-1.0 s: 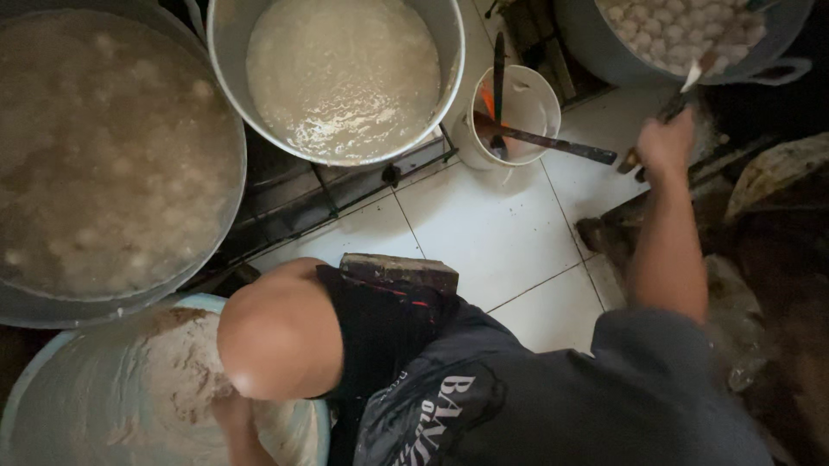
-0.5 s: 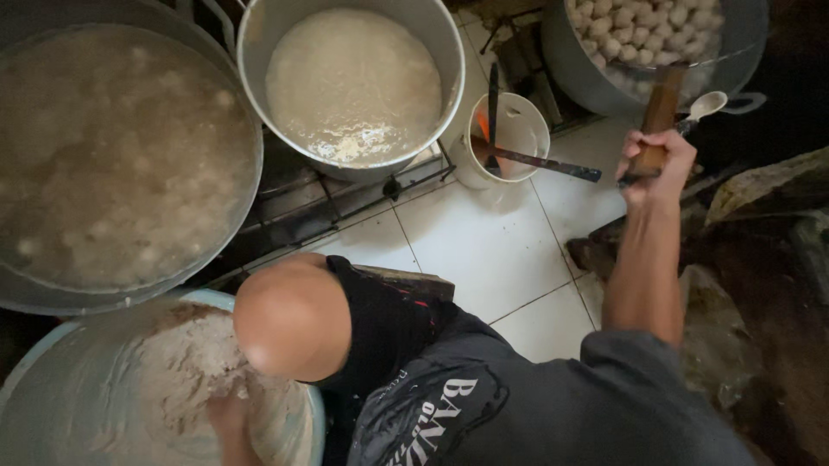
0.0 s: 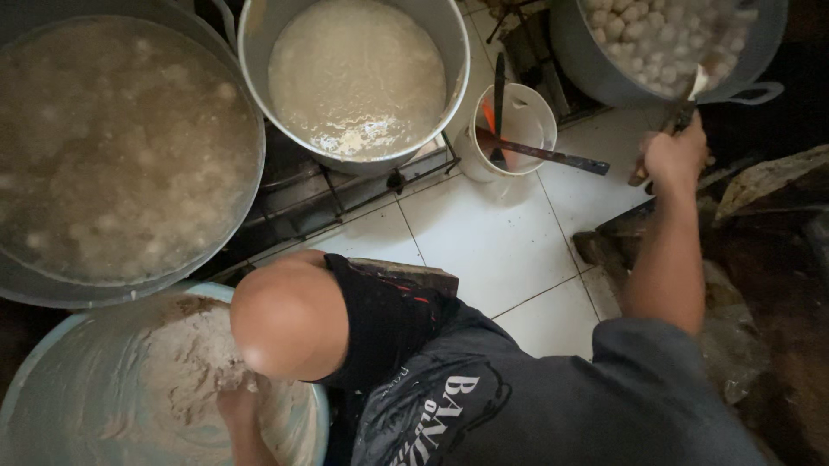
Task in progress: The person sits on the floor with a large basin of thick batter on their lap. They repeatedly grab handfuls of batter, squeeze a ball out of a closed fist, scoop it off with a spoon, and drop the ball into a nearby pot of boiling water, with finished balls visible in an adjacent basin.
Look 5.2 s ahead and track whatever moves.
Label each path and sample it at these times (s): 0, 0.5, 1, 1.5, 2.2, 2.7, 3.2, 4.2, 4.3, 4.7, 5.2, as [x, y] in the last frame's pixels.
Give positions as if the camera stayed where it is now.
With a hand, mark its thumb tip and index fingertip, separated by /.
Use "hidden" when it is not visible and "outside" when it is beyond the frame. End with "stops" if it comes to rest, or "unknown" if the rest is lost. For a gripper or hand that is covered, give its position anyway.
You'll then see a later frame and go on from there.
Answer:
small white spoon with black handle: [690, 98] [712, 127] [709, 133] [662, 91] hidden hidden [240, 228] [246, 126] [241, 120] [232, 266] [234, 195]
wooden-handled strainer ladle: [686, 98] [686, 108] [697, 101] [666, 69] hidden hidden hidden hidden hidden hidden hidden
batter ball: hidden hidden hidden hidden hidden hidden hidden hidden hidden [247, 303] [210, 198]
left hand: [255, 365]/[245, 364] [256, 359]/[251, 361] [258, 365]/[255, 375] [239, 384]/[228, 398] [242, 319]/[241, 341] [168, 384]/[159, 403] [233, 286]/[242, 302] [267, 346]/[256, 356] [278, 319]/[258, 325] [244, 286]/[242, 298] [258, 295]/[252, 321]
right hand: [653, 144]/[679, 114] [677, 140]/[674, 141] [661, 152]/[661, 146] [622, 125]/[645, 102] [650, 42]/[661, 47] [477, 51]/[478, 40] [246, 225]/[241, 217] [269, 118]/[251, 111] [264, 112]/[247, 107] [260, 248]/[243, 248] [261, 192]/[242, 187]

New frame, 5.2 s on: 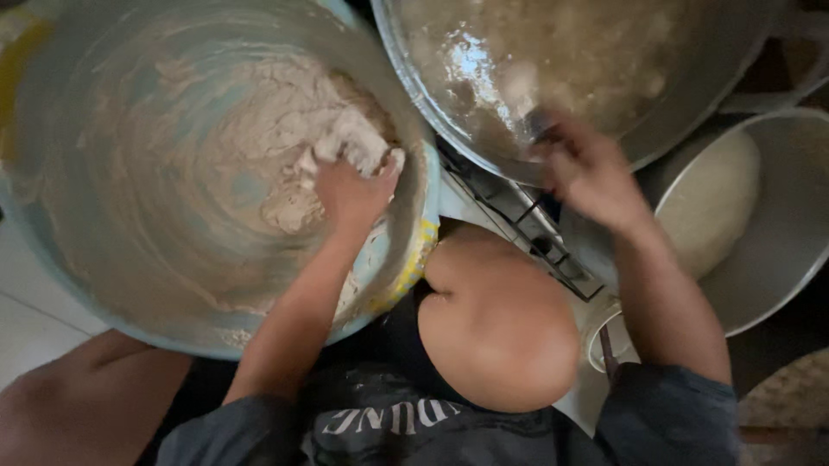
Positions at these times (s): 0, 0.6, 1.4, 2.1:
small white spoon with black handle: [531, 114] [453, 160] outside [431, 141]
batter ball: hidden [409, 166] outside hidden
left hand: [396, 156]/[359, 156] [421, 157]/[407, 161] [341, 169]/[328, 154] [416, 141]/[399, 138]
right hand: [549, 152]/[540, 119] [490, 185]/[480, 152] [555, 40]/[560, 2] [466, 170]/[449, 140]

